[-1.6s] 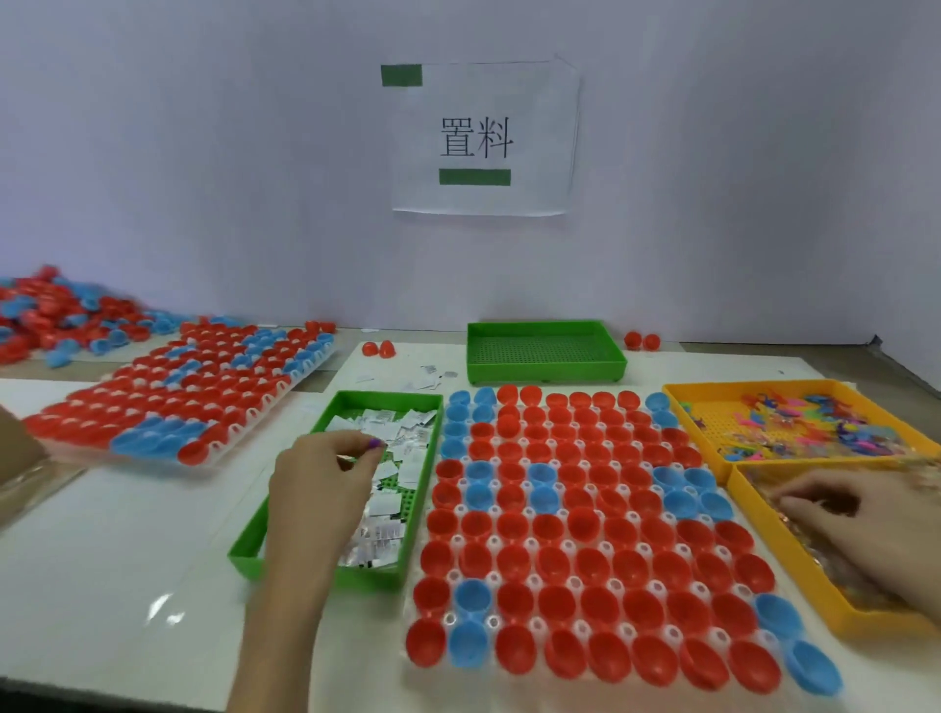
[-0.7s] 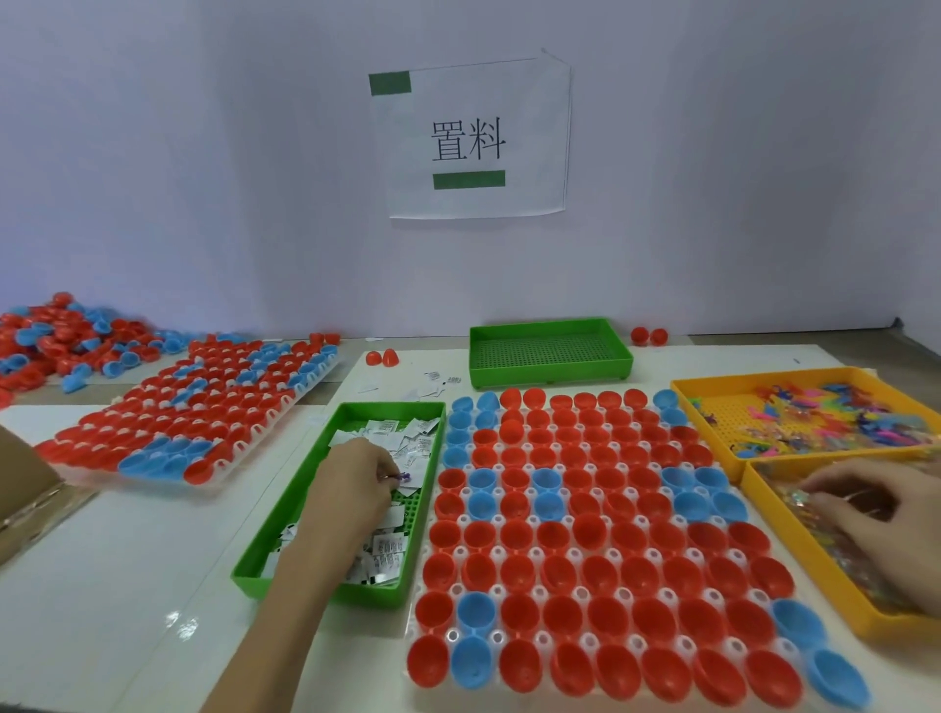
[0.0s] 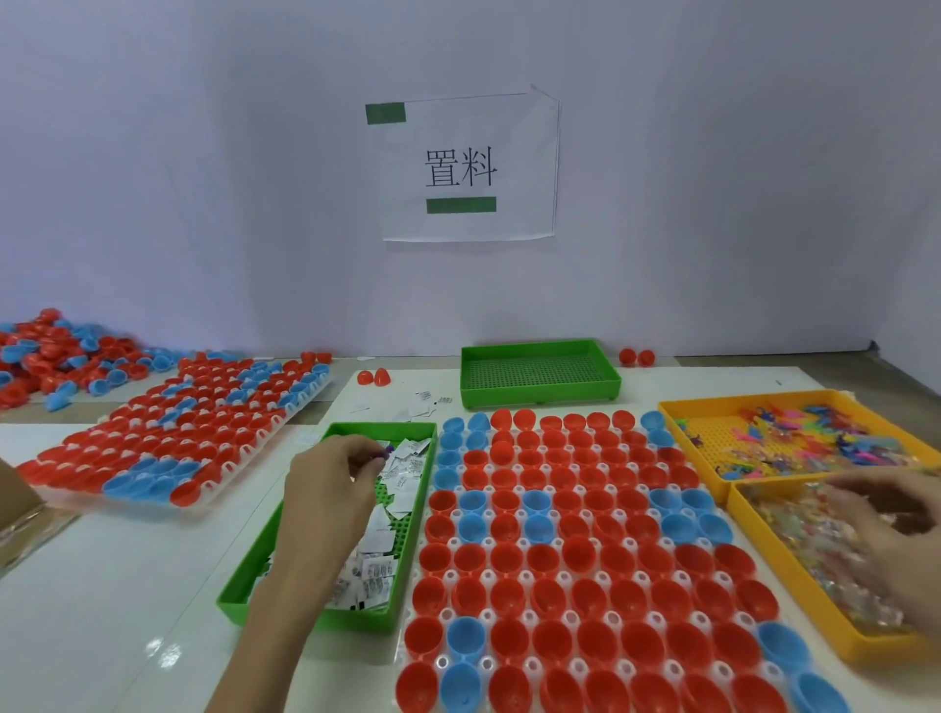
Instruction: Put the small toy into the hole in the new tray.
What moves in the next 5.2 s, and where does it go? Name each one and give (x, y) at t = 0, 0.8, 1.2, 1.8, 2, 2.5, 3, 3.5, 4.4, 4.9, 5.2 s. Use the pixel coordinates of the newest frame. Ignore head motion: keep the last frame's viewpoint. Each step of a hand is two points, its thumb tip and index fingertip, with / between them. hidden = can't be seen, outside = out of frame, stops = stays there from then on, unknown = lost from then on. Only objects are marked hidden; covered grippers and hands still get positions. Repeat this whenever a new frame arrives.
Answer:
small purple toy: (384, 454) (564, 499) (575, 471) (555, 474) (537, 481) (552, 479) (566, 477) (546, 468) (569, 471) (586, 494) (590, 497)
small white printed sachet: hidden hidden hidden (462, 445) (545, 460) (546, 498) (539, 491) (531, 483) (561, 483) (576, 500) (580, 505)
clear packet of colorful beads: hidden hidden hidden hidden hidden hidden hidden hidden (617, 472) (577, 485) (587, 487)
left hand: (377, 456)/(388, 447) (555, 511)/(556, 495) (395, 505)/(391, 492) (486, 454)/(474, 428) (540, 480)/(537, 454) (564, 503)/(565, 477) (578, 507)/(541, 464) (550, 505)/(544, 467) (613, 524)/(577, 478) (604, 534)/(582, 481) (619, 538)/(588, 497)
right hand: (827, 496)/(823, 478) (568, 492)/(560, 493) (587, 461)/(581, 462) (582, 473)/(567, 460) (569, 478)/(557, 466) (564, 487)/(556, 480) (784, 543)/(779, 524) (810, 520)/(812, 507) (619, 483)/(631, 455) (600, 500)/(591, 470) (605, 516)/(595, 471)

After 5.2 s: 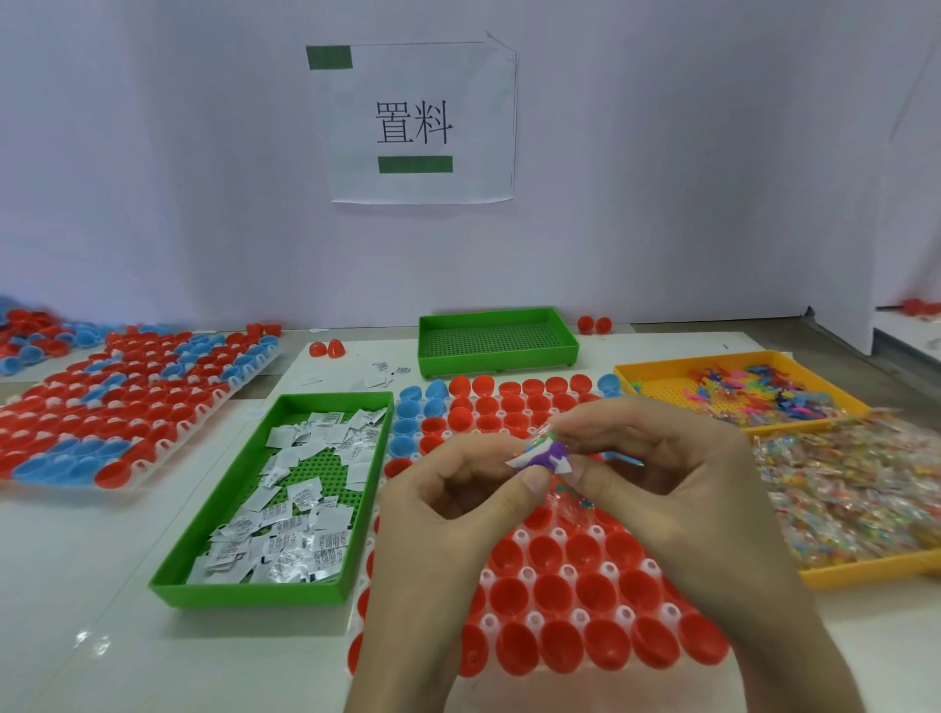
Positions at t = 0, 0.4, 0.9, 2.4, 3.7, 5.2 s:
small purple toy: (547, 457) (531, 448) hidden hidden (408, 412) (408, 412)
small white printed sachet: (532, 456) (514, 451) (527, 473) hidden hidden hidden
clear packet of colorful beads: (540, 437) (512, 439) (539, 458) hidden hidden hidden
left hand: (571, 486)/(541, 448) (532, 483)/(511, 449) (558, 487)/(544, 469) (257, 467)/(254, 468) (272, 473)/(278, 465) (473, 447)/(477, 418)
right hand: (557, 465)/(547, 419) (839, 409)/(843, 383) (535, 479)/(532, 459) (405, 389)/(404, 389) (393, 370)/(417, 392) (624, 408)/(603, 379)

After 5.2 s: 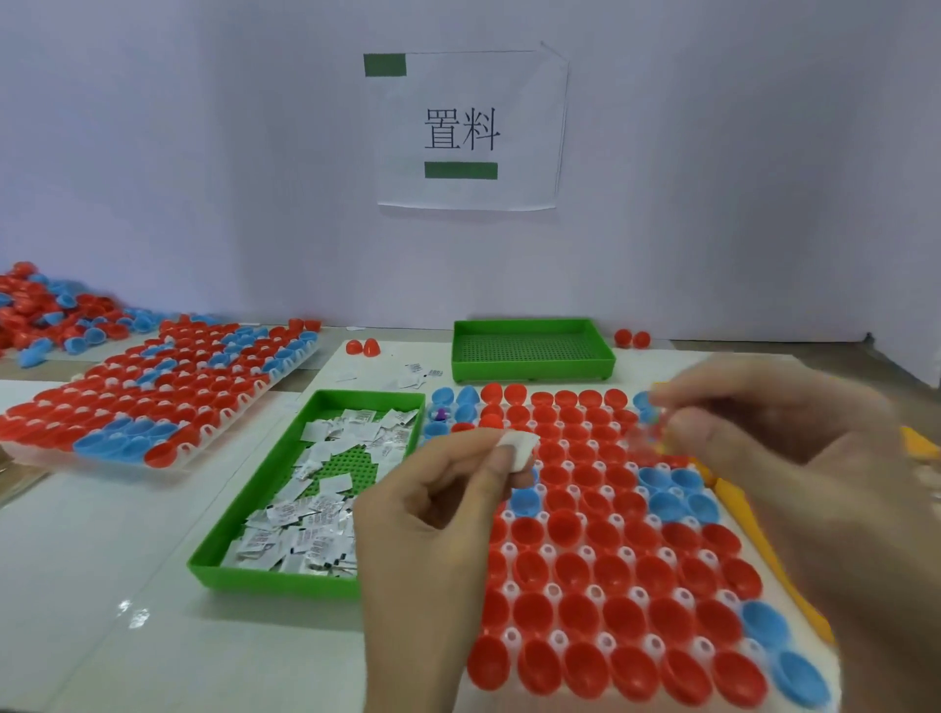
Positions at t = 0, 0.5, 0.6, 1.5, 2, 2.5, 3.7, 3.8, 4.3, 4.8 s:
small white printed sachet: (516, 448) (556, 480) (564, 487) (482, 446) (510, 464) (491, 470) (466, 462) (469, 462) (477, 463) (561, 477)
clear packet of colorful beads: (651, 432) (587, 442) (576, 444) (489, 457) (515, 477) (497, 482) (474, 475) (476, 477) (485, 475) (572, 497)
small pink toy: hidden hidden hidden hidden hidden hidden hidden hidden (740, 360) (586, 441)
small pale blue toy: hidden hidden hidden hidden (765, 451) (721, 447) hidden hidden hidden hidden
left hand: (511, 458)/(517, 429) (577, 496)/(583, 462) (599, 516)/(592, 472) (482, 469)/(478, 433) (507, 486)/(506, 442) (491, 493)/(491, 452) (461, 484)/(462, 448) (466, 485)/(468, 449) (481, 486)/(485, 449) (571, 518)/(576, 475)
right hand: (676, 432)/(653, 399) (578, 487)/(566, 475) (586, 487)/(582, 475) (815, 525)/(802, 513) (782, 449)/(768, 438) (732, 440)/(725, 432) (765, 419)/(762, 412) (768, 407)/(764, 400) (748, 351)/(758, 335) (598, 436)/(613, 417)

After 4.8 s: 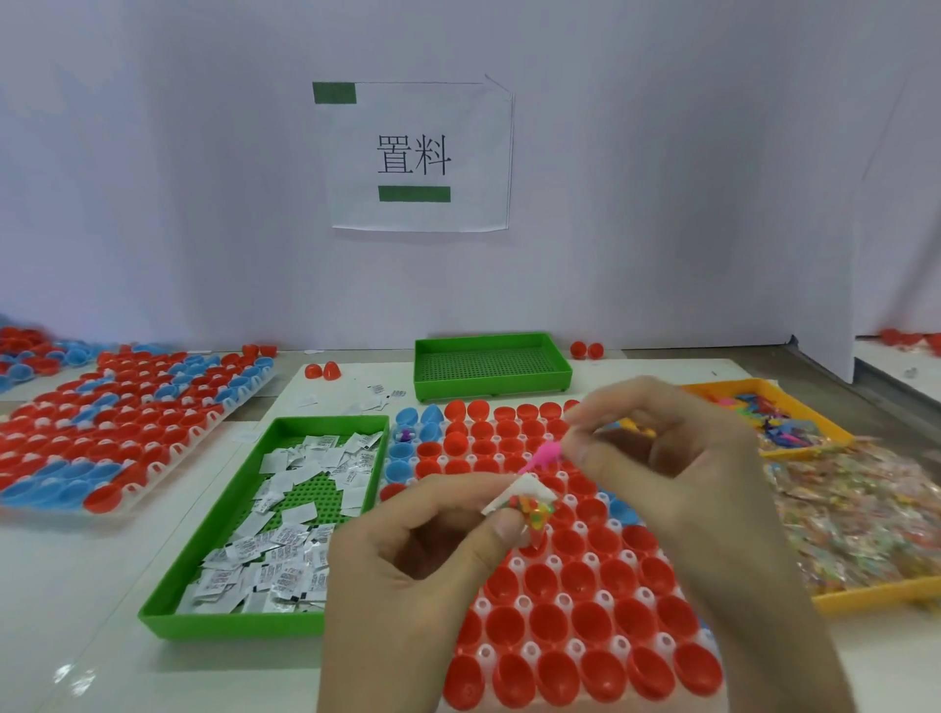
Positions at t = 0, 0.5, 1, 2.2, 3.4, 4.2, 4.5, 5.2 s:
small white printed sachet: (520, 492) (497, 506) (499, 498) (438, 404) hidden hidden hidden hidden
clear packet of colorful beads: (532, 510) (510, 521) hidden hidden hidden hidden hidden hidden
left hand: (532, 531)/(534, 489) (519, 548)/(504, 509) (503, 538)/(501, 507) (403, 497)/(408, 462) (319, 509)/(334, 498) (323, 511)/(340, 500) (325, 513)/(336, 500) (315, 515)/(328, 502)
right hand: (554, 450)/(566, 432) (512, 498)/(513, 475) (486, 510)/(491, 486) (437, 410)/(432, 398) (425, 429)/(415, 427) (428, 431)/(412, 426) (430, 430)/(420, 429) (423, 437)/(412, 431)

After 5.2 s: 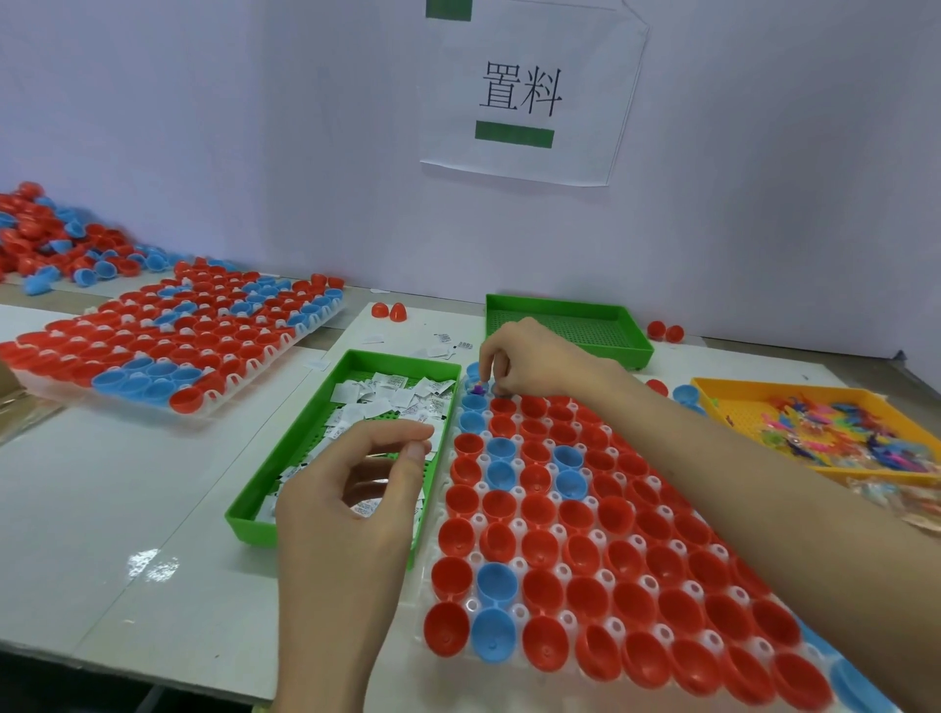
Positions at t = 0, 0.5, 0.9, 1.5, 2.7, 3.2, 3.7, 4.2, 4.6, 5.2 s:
small white printed sachet: hidden hidden hidden (390, 443) (369, 413) (487, 379) (564, 407) (612, 425) (621, 416) (632, 416)
small pink toy: hidden hidden hidden hidden (754, 428) (752, 392) (749, 337) (626, 411) (636, 403) (644, 399)
left hand: (415, 451)/(437, 440) (399, 458)/(428, 442) (420, 499)/(420, 482) (390, 438)/(393, 434) (343, 396)/(363, 388) (505, 387)/(498, 358) (567, 434)/(554, 389) (617, 445)/(612, 397) (650, 448)/(632, 399) (677, 442)/(648, 404)
right hand: (497, 393)/(487, 384) (529, 348)/(514, 349) (783, 403)/(786, 396) (798, 416)/(804, 420) (766, 431)/(759, 430) (735, 432)/(733, 431) (744, 340)/(749, 317) (629, 430)/(643, 408) (637, 422)/(651, 410) (655, 422)/(651, 415)

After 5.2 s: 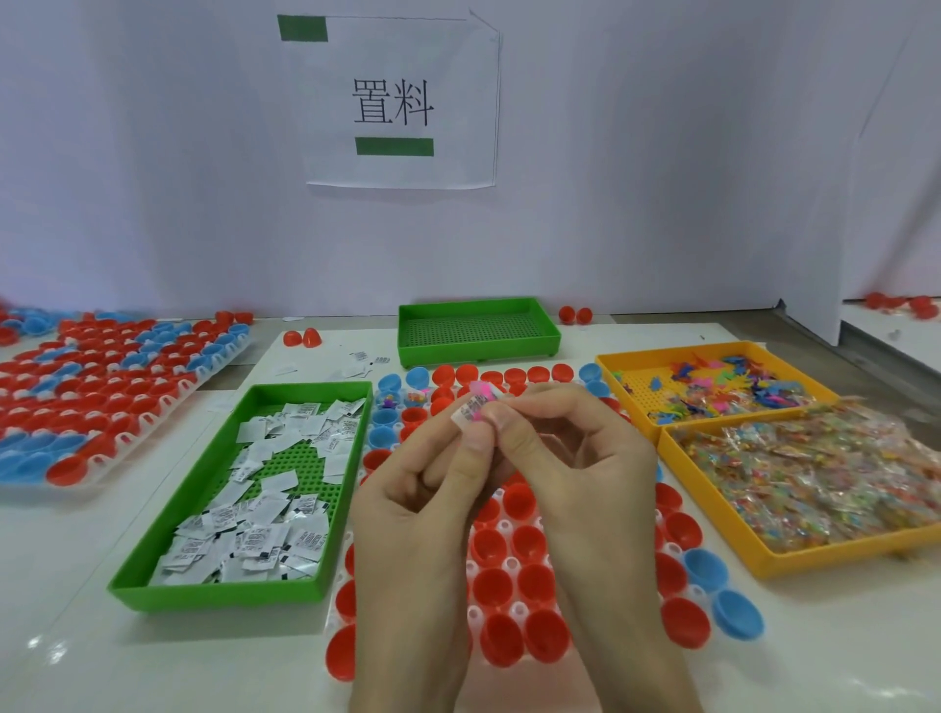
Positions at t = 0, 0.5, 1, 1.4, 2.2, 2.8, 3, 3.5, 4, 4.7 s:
small white printed sachet: (472, 410) (477, 406) (500, 446) (508, 478) (510, 474) (510, 466) (497, 461) (501, 460) (506, 460) (519, 464)
small pink toy: (482, 393) (479, 390) (501, 427) (510, 459) (514, 457) (514, 445) (501, 440) (503, 440) (510, 440) (521, 447)
left hand: (506, 428)/(492, 395) (475, 435)/(485, 404) (487, 438)/(496, 417) (495, 459)/(515, 449) (499, 460)/(516, 447) (498, 457)/(517, 431) (485, 452)/(506, 424) (487, 454)/(504, 422) (491, 456)/(510, 424) (506, 468)/(516, 427)
right hand: (490, 413)/(492, 406) (477, 416)/(485, 414) (511, 417)/(498, 376) (523, 462)/(506, 434) (526, 451)/(516, 428) (581, 415)/(572, 404) (737, 439)/(729, 420) (736, 459)/(735, 441) (749, 449)/(749, 436) (725, 462)/(727, 441)

